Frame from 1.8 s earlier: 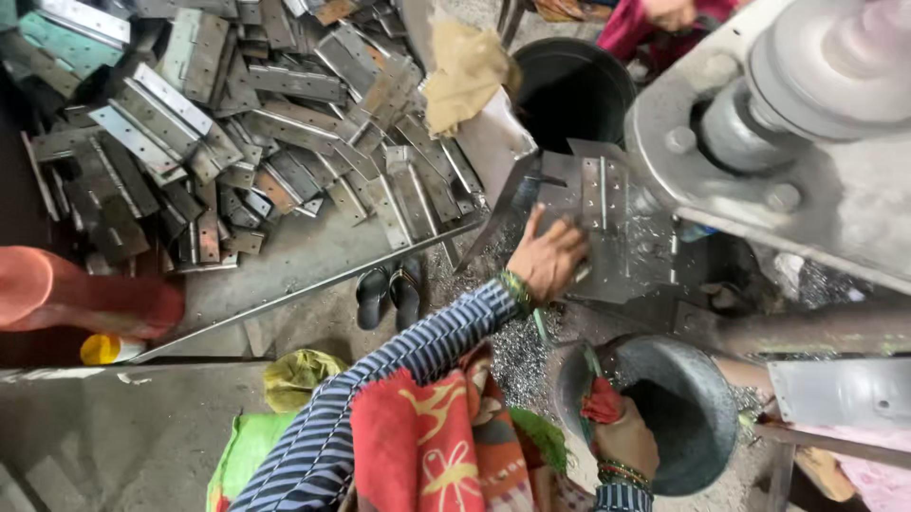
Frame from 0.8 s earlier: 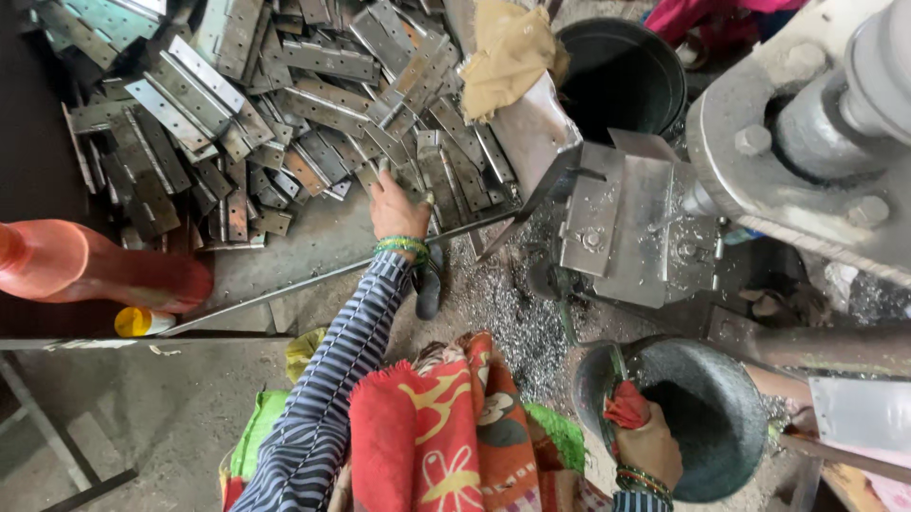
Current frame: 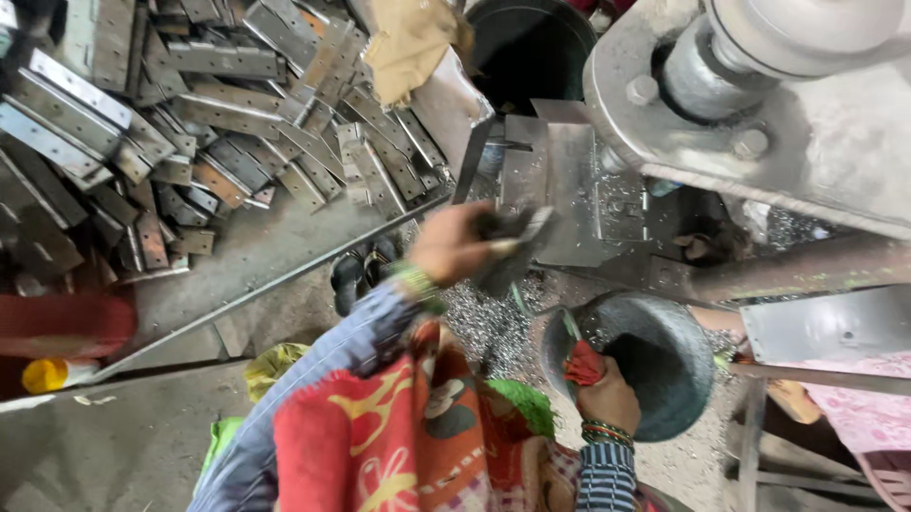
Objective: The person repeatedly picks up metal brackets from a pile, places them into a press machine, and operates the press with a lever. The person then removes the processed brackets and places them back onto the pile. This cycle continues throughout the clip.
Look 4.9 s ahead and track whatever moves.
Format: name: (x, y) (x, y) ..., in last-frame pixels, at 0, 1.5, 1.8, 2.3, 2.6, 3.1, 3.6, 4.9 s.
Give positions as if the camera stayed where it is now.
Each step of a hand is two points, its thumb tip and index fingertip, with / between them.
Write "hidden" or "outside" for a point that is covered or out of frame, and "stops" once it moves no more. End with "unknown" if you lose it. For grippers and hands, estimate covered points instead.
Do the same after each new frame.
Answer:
lever handle wrapped in red cloth: (584, 363) (587, 361) (599, 356) (593, 361) (592, 359) (590, 356) (588, 358) (602, 353)
steel hinge bracket: (524, 242) (576, 225) (575, 200) (556, 92) hidden hidden hidden hidden
steel hinge bracket: (380, 169) (380, 169) (380, 169) (380, 169) (380, 169) (380, 158) (330, 164) (572, 218)
left hand: (509, 250)/(499, 226) (566, 283)/(566, 224) (570, 263)/(565, 218) (557, 249)/(559, 226) (525, 246)/(528, 226) (392, 183)/(339, 155) (325, 189)/(310, 180) (579, 273)/(589, 210)
right hand: (578, 370)/(595, 361) (576, 362)/(595, 350) (597, 372)/(616, 363) (583, 370)/(603, 366) (582, 369)/(602, 357) (577, 366)/(599, 358) (575, 368)/(596, 359) (589, 367)/(613, 357)

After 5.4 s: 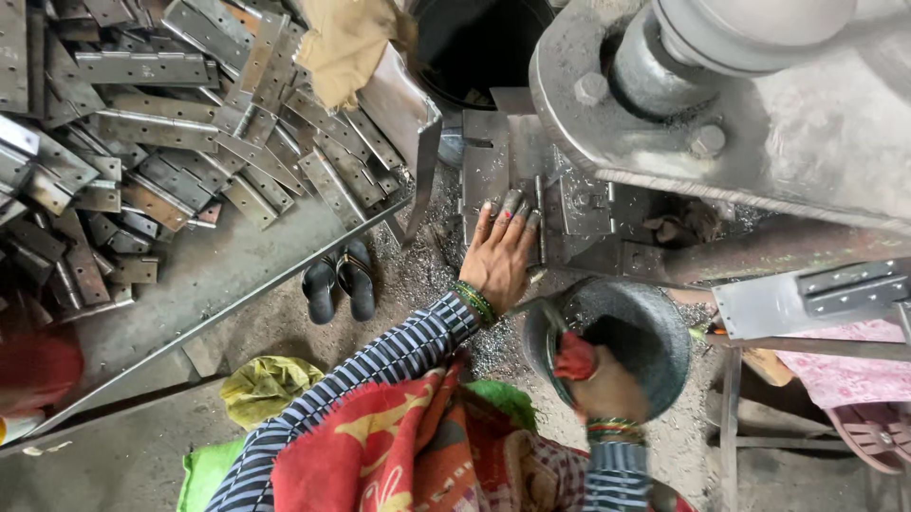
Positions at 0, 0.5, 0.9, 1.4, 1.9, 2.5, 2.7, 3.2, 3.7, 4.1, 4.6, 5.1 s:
steel hinge bracket: (539, 220) (537, 227) (537, 216) (537, 215) (536, 215) (532, 196) (531, 192) (535, 176) (532, 149) (538, 189) (560, 248) (543, 225)
left hand: (528, 272)/(530, 210) (527, 281)/(530, 225) (548, 266)/(526, 212) (538, 276)/(523, 217) (533, 270)/(525, 219) (527, 241)/(522, 193) (527, 248)/(525, 201) (525, 216)/(528, 181) (517, 183)/(527, 145) (543, 236)/(527, 181) (545, 264)/(556, 239) (552, 287)/(543, 226)
right hand: (562, 369)/(585, 357) (565, 370)/(589, 367) (550, 361)/(570, 345) (546, 356)/(567, 340) (551, 358)/(571, 344) (554, 362)/(571, 343) (552, 356)/(562, 341) (546, 358)/(558, 354) (542, 354)/(560, 342) (562, 370)/(585, 355) (561, 363)/(582, 348) (558, 361)/(578, 354)

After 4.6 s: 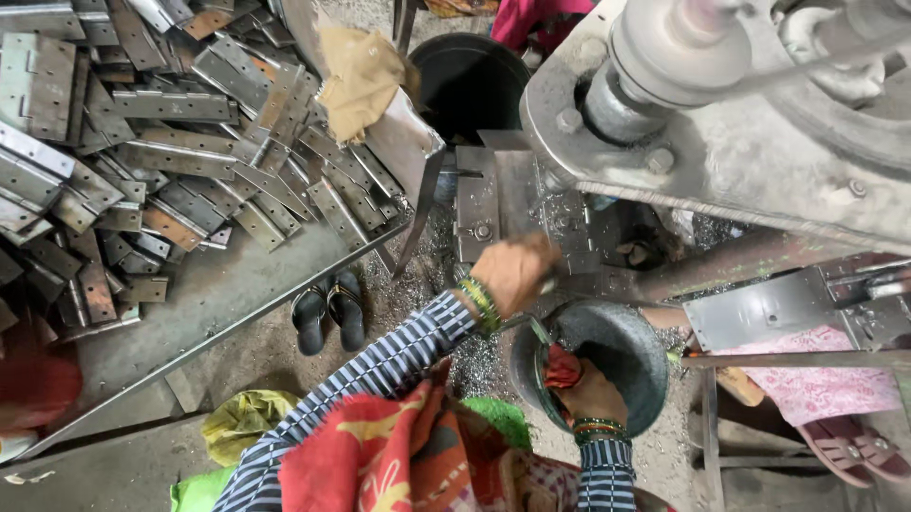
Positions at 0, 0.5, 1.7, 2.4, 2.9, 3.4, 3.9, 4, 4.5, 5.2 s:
steel hinge bracket: (548, 263) (532, 245) (520, 219) (522, 200) (522, 196) (522, 196) (522, 198) (522, 197) (522, 206) (524, 198)
left hand: (535, 279)/(543, 257) (541, 302)/(531, 247) (522, 265)/(512, 226) (509, 241)/(514, 207) (516, 240)/(517, 209) (510, 240)/(517, 211) (506, 248)/(515, 214) (506, 246)/(516, 215) (531, 249)/(515, 203) (532, 241)/(517, 199)
right hand: (551, 378)/(570, 365) (548, 376)/(566, 371) (540, 372)/(558, 362) (555, 378)/(573, 368) (542, 372)/(554, 355) (541, 380)/(559, 365) (551, 375)/(567, 360) (540, 372)/(556, 357) (561, 378)/(583, 370) (543, 373)/(558, 362)

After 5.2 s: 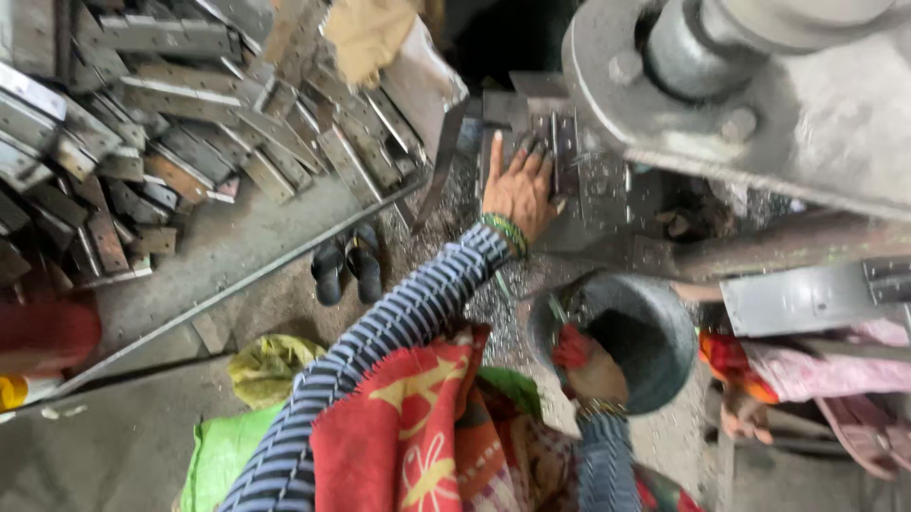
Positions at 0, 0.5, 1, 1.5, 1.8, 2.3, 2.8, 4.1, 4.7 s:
steel hinge bracket: (555, 155) (554, 153) (554, 156) (554, 158) (556, 154) (555, 154) (552, 129) stops
left hand: (560, 205)/(547, 156) (559, 207)/(544, 159) (557, 206)/(545, 160) (549, 201)/(546, 163) (547, 199)/(544, 166) (538, 196)/(545, 168) (532, 157)/(538, 138) (536, 187)/(534, 172) (538, 192)/(550, 161)
right hand: (560, 345)/(577, 334) (560, 346)/(577, 338) (573, 346)/(587, 336) (581, 360)/(606, 352) (561, 346)/(573, 332) (554, 352)/(572, 334) (563, 349)/(582, 340) (572, 350)/(593, 336) (566, 345)/(583, 336)

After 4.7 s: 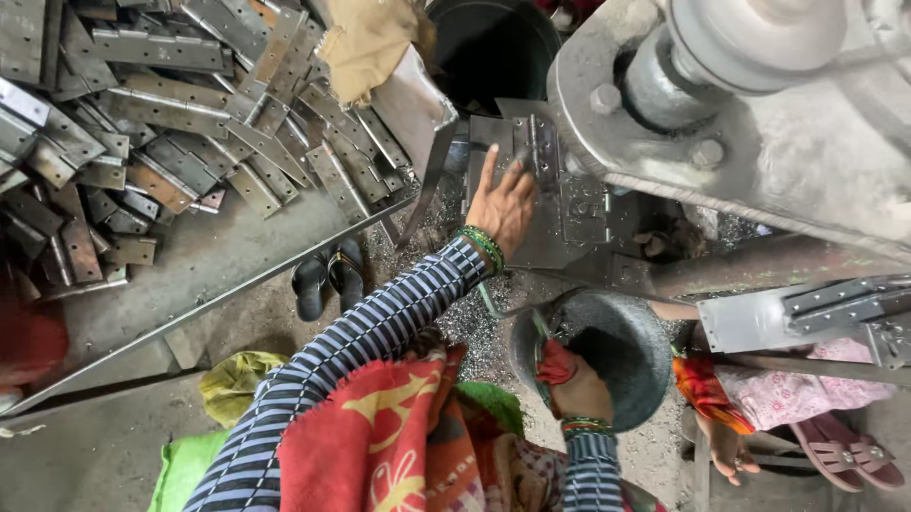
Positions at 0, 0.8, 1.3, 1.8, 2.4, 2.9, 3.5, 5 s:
steel hinge bracket: (535, 154) (536, 157) (517, 94) hidden hidden hidden hidden hidden
steel hinge bracket: (342, 181) (342, 181) (342, 181) (336, 175) (300, 170) (529, 242) (539, 222) (537, 183)
left hand: (520, 213)/(532, 185) (516, 211)/(523, 190) (533, 221)/(530, 177) (345, 200)/(300, 176) (312, 193)/(288, 182) (515, 250)/(497, 214) (538, 273)/(527, 215) (536, 225)/(529, 183)
right hand: (546, 363)/(563, 354) (535, 360)/(554, 355) (555, 373)/(572, 351) (541, 370)/(564, 360) (550, 372)/(561, 354) (545, 369)/(562, 354) (555, 372)/(580, 364) (546, 365)/(555, 347)

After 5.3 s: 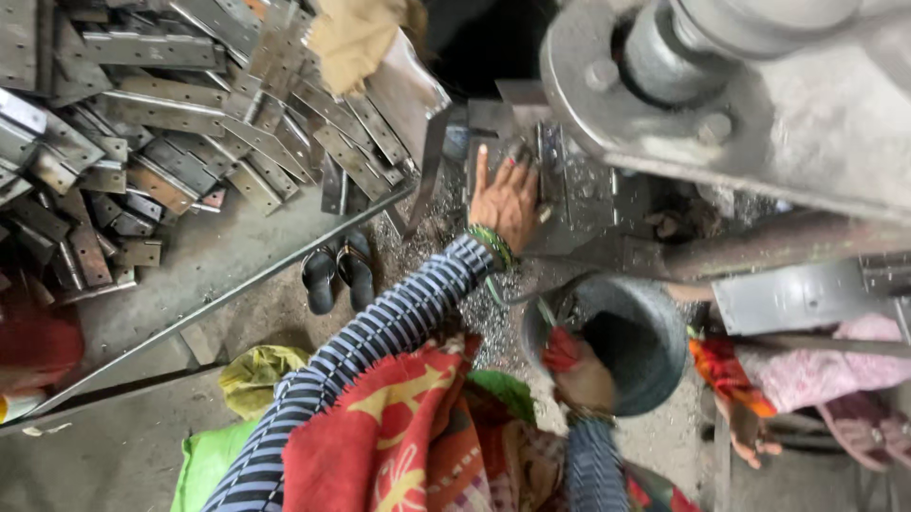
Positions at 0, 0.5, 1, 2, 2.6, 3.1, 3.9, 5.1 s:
steel hinge bracket: (541, 165) (535, 149) (535, 143) (530, 216) (541, 205) (536, 181) (541, 163) hidden
left hand: (538, 215)/(532, 168) (523, 187)/(529, 144) (530, 181)/(534, 131) (551, 287)/(562, 245) (549, 257)/(530, 200) (541, 240)/(528, 182) (548, 208)/(534, 161) (467, 236)/(484, 197)
right hand: (558, 353)/(576, 340) (569, 364)/(588, 353) (563, 355)/(563, 333) (567, 359)/(587, 352) (549, 350)/(567, 346) (557, 350)/(575, 334) (555, 357)/(564, 349) (556, 354)/(575, 345)

